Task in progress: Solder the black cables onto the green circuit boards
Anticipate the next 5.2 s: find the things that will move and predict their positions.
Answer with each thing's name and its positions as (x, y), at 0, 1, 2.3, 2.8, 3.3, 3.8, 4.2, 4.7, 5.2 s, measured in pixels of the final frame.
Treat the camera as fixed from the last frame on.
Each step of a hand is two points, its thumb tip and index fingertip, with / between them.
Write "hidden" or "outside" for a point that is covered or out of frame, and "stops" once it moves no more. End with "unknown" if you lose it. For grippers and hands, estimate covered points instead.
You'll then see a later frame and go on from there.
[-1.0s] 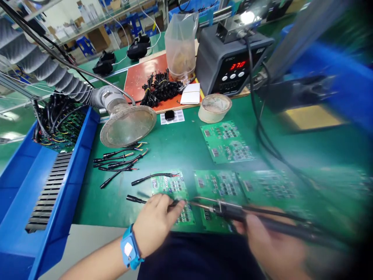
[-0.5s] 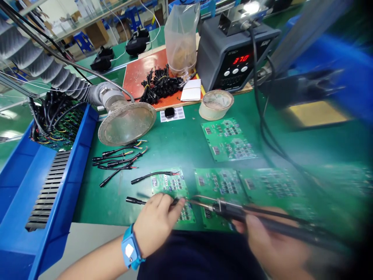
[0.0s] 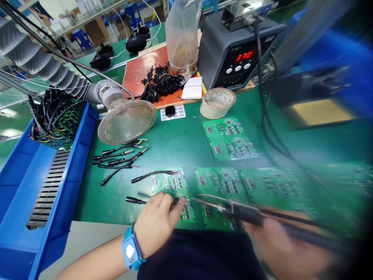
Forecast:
soldering iron: (251, 215) hidden hidden hidden (267, 174) (273, 177) (270, 178) (269, 180) (275, 179)
green circuit board: (223, 196) (223, 196) (223, 196) (223, 196) (197, 195) (206, 195) stops
black cable with red leads: (144, 202) (144, 200) (150, 191) (143, 194) stops
black cable with red leads: hidden hidden hidden hidden (151, 172) (171, 170) stops
left hand: (175, 209)/(185, 197) (177, 207)/(185, 197) (173, 203)/(180, 196) (123, 168)/(129, 161) (153, 174)/(163, 161) (188, 178)/(199, 169) (189, 176)/(198, 167) stops

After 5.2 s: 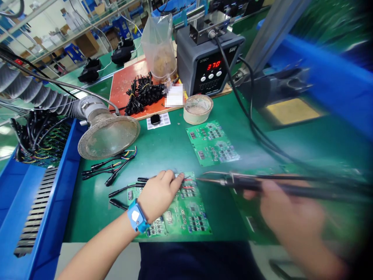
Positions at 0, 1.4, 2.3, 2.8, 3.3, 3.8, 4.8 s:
soldering iron: (251, 183) (244, 183) (258, 185) (273, 212) (269, 222) (260, 221) (258, 219)
black cable with red leads: (146, 185) (146, 184) (146, 182) (164, 199) (167, 215) (165, 217) (163, 217)
left hand: (174, 184)/(181, 174) (177, 186)/(185, 174) (176, 185)/(185, 174) (188, 204)/(188, 195) (193, 219)/(197, 209) (192, 216)/(194, 208) (191, 215)/(194, 208)
right hand: (262, 180)/(253, 190) (248, 183)/(240, 194) (268, 183)/(258, 192) (286, 208)/(279, 219) (281, 216)/(280, 229) (273, 218)/(269, 230) (274, 217)/(266, 230)

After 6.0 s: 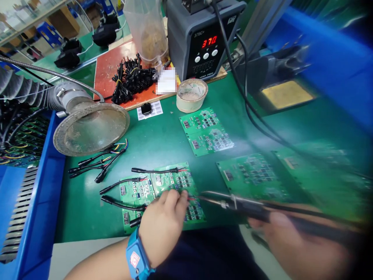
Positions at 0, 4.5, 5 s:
soldering iron: (254, 209) hidden (168, 190)
black cable with yellow and blue leads: hidden (62, 217) (97, 205)
black cable with yellow and blue leads: hidden (68, 220) (96, 215)
left hand: (181, 205)/(185, 191) (66, 194)/(73, 192) (120, 193)/(120, 194)

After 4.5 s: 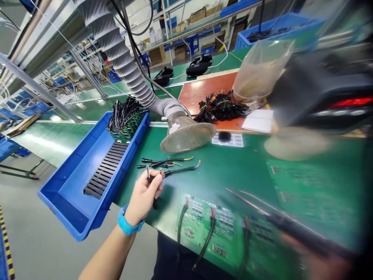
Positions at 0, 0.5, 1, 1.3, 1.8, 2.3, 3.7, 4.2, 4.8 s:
soldering iron: hidden (246, 228) (242, 227) (242, 227) (248, 228) (248, 230) (252, 230) (250, 229) (264, 231)
black cable with yellow and blue leads: (152, 189) (162, 196) (164, 196) (164, 196) (165, 195) (167, 200) (171, 208) stops
black cable with yellow and blue leads: (155, 194) (159, 203) (161, 203) (161, 202) (162, 202) (163, 206) (173, 219) stops
left hand: (160, 175)/(160, 176) (184, 198)/(182, 199) (190, 201)/(183, 202) (189, 200)/(184, 201) (188, 200)/(185, 200) (193, 206)/(192, 209) (191, 215)/(196, 210) (191, 215)/(195, 209) (190, 215)/(195, 212)

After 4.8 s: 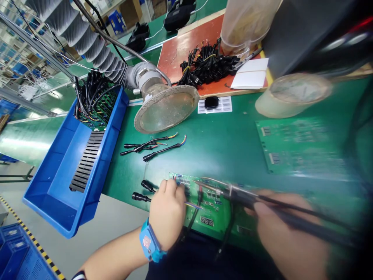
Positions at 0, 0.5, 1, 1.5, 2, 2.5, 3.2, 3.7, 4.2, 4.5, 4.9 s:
soldering iron: (249, 199) (237, 202) (238, 204) (238, 205) (264, 210) (292, 216) (296, 222) (279, 217) (275, 216) (274, 217) (292, 212)
black cable with yellow and blue leads: (157, 190) (158, 188) (158, 187) (157, 188) (157, 188) (169, 217) (169, 217) hidden hidden hidden hidden
black cable with yellow and blue leads: (162, 201) (162, 200) (161, 197) (162, 198) (162, 198) (166, 180) (170, 184) (178, 190) stops
left hand: (177, 193)/(182, 190) (173, 196)/(183, 193) (175, 193)/(182, 193) (178, 194)/(184, 188) (177, 194)/(183, 189) (189, 176)/(187, 174) (183, 179)/(192, 175) (202, 190)/(202, 193) (200, 187)/(198, 191) stops
right hand: (257, 197)/(261, 203) (241, 200)/(247, 206) unknown

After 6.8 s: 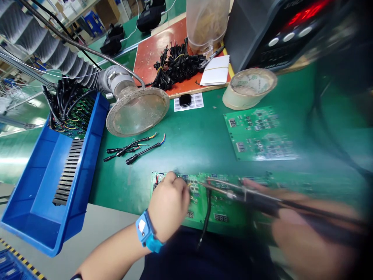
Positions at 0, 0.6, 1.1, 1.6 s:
soldering iron: (262, 202) (233, 191) (224, 191) (223, 191)
green circuit board: (176, 199) (160, 196) stops
black cable with yellow and blue leads: (166, 201) (151, 202) stops
left hand: (185, 187)/(187, 191) (166, 194)/(171, 188) (169, 190)/(173, 187) (168, 189)/(172, 187)
right hand: (274, 202)/(285, 210) (236, 188)/(233, 185) (224, 193)/(222, 188) (223, 194)/(222, 190)

